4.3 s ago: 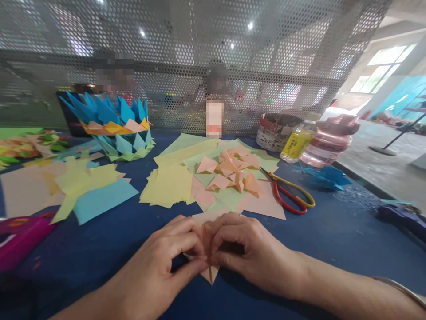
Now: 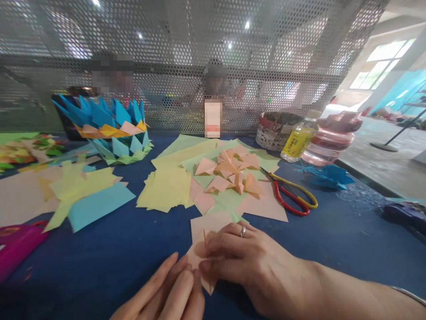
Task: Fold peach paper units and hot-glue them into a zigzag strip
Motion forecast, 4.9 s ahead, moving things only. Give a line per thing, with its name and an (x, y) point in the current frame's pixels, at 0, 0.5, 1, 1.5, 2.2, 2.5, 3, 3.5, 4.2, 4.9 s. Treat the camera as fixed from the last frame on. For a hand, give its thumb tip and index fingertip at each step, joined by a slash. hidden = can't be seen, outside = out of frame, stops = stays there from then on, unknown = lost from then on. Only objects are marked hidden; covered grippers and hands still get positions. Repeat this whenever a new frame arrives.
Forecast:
folded peach paper unit: (203, 263) (203, 264) (201, 263) (209, 272) (215, 245) (214, 250) (212, 247) (211, 251) (213, 252) (214, 254)
right hand: (227, 271)/(207, 284) (228, 271)/(209, 287) (228, 271)/(204, 285) (225, 262)/(221, 274) (233, 239)/(225, 242) (226, 251)/(212, 253) (228, 251)/(223, 255) (228, 250)/(210, 265) (228, 255)/(213, 269) (242, 261)/(224, 276)

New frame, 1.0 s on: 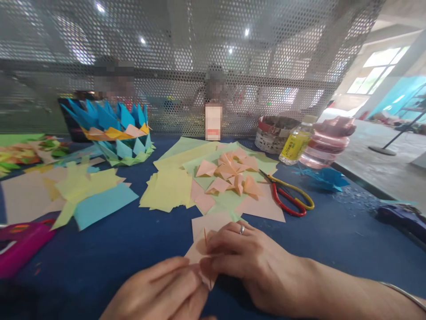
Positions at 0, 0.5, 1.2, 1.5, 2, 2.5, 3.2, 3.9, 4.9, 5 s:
folded peach paper unit: (202, 260) (210, 268) (216, 243) (214, 247) (212, 245) (211, 248) (214, 250) (215, 252) (217, 245) (218, 248)
left hand: (206, 294)/(210, 286) (199, 259)/(209, 265) (209, 269)/(220, 260) (205, 270)/(219, 268) (199, 273)/(209, 278) (202, 270)/(213, 281) (187, 274)/(221, 271) (210, 297)/(218, 270) (209, 285)/(216, 266) (208, 287)/(218, 259)
right hand: (228, 268)/(205, 281) (225, 259)/(221, 270) (233, 238)/(225, 240) (226, 249)/(212, 251) (228, 250)/(223, 253) (227, 248)/(210, 262) (228, 253)/(213, 266) (240, 258)/(224, 272) (240, 240)/(228, 249) (238, 242)/(227, 251)

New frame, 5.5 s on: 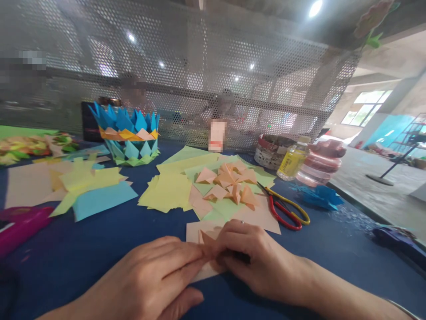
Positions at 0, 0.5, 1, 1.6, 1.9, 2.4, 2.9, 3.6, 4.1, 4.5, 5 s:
folded peach paper unit: (210, 247) (210, 248) (211, 248) (211, 248) (211, 250) (213, 252) (216, 249) (218, 249) (223, 247) (207, 253) (211, 250)
left hand: (200, 287)/(215, 264) (200, 289)/(205, 279) (200, 283)/(214, 264) (202, 288)/(212, 275) (202, 289)/(207, 280) (205, 288)/(209, 280) (203, 291)/(213, 263) (207, 308)/(219, 259) outside/(223, 268) (195, 276)/(209, 249) (203, 289)/(209, 284)
right hand: (225, 253)/(216, 265) (223, 256)/(204, 261) (224, 258)/(207, 266) (235, 260)/(209, 276) (235, 258)/(221, 280) (240, 243)/(218, 251) (243, 246)/(216, 245) (236, 243)/(219, 247) (238, 233)/(219, 228) (228, 252)/(206, 245) (230, 258)/(216, 259)

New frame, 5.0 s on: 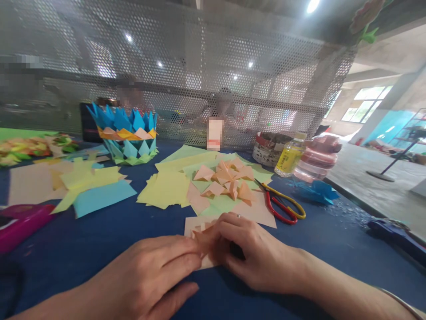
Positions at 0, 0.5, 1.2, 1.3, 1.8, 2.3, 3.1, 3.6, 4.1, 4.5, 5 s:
left hand: (198, 277)/(204, 273) (194, 281)/(209, 270) (193, 282)/(209, 271) (194, 282)/(208, 273) (196, 285)/(214, 262) (197, 289)/(208, 268) (196, 292)/(205, 269) (193, 272)/(206, 248) (193, 274)/(209, 253) (195, 276)/(204, 257) (197, 279)/(206, 258)
right hand: (226, 251)/(212, 251) (225, 249)/(203, 251) (223, 251)/(204, 255) (224, 251)/(206, 257) (234, 255)/(216, 268) (237, 263)/(205, 273) (234, 242)/(207, 242) (218, 244)/(211, 252) (223, 243)/(213, 252) (231, 246)/(217, 260) (226, 255)/(206, 270)

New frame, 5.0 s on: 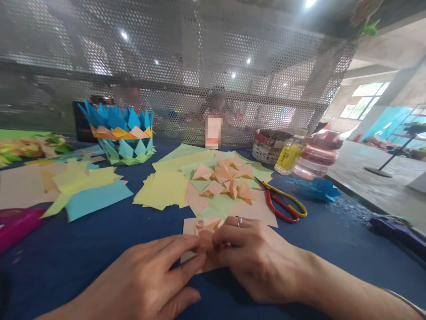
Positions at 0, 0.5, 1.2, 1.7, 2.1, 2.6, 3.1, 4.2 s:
folded peach paper unit: (209, 243) (209, 242) (210, 241) (208, 242) (204, 261) (205, 245) (204, 243) (205, 238)
left hand: (196, 284)/(206, 260) (195, 287)/(202, 260) (191, 263)/(204, 246) (194, 240)/(204, 225) (193, 243)/(202, 255) (185, 240)/(200, 250) (199, 237)/(190, 260) (206, 233)/(203, 247)
right hand: (226, 257)/(206, 273) (232, 251)/(229, 268) (227, 214)/(222, 219) (227, 230)/(223, 228) (210, 254)/(207, 245) (223, 235)/(217, 249) (212, 243)/(217, 255) (210, 239)/(215, 234)

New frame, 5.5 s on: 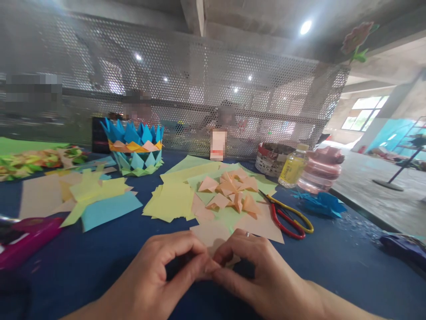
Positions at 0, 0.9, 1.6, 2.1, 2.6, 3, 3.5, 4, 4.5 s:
folded peach paper unit: (210, 266) (211, 251) (205, 267) (208, 261) (210, 251) (211, 251) (212, 250) (211, 258) (212, 258)
left hand: (208, 257)/(204, 275) (212, 253)/(196, 284) (216, 268)/(193, 303) (215, 257)/(193, 296) (207, 256)/(183, 283) (203, 253)/(178, 278) (199, 246)/(193, 262) (212, 247)/(210, 253) (212, 251)/(210, 256)
right hand: (211, 272)/(212, 278) (220, 250)/(223, 261) (214, 265)/(216, 278) (219, 261)/(220, 272) (222, 250)/(226, 261) (224, 246)/(227, 255) (225, 243)/(225, 251) (221, 255)/(219, 265) (225, 255)/(219, 253)

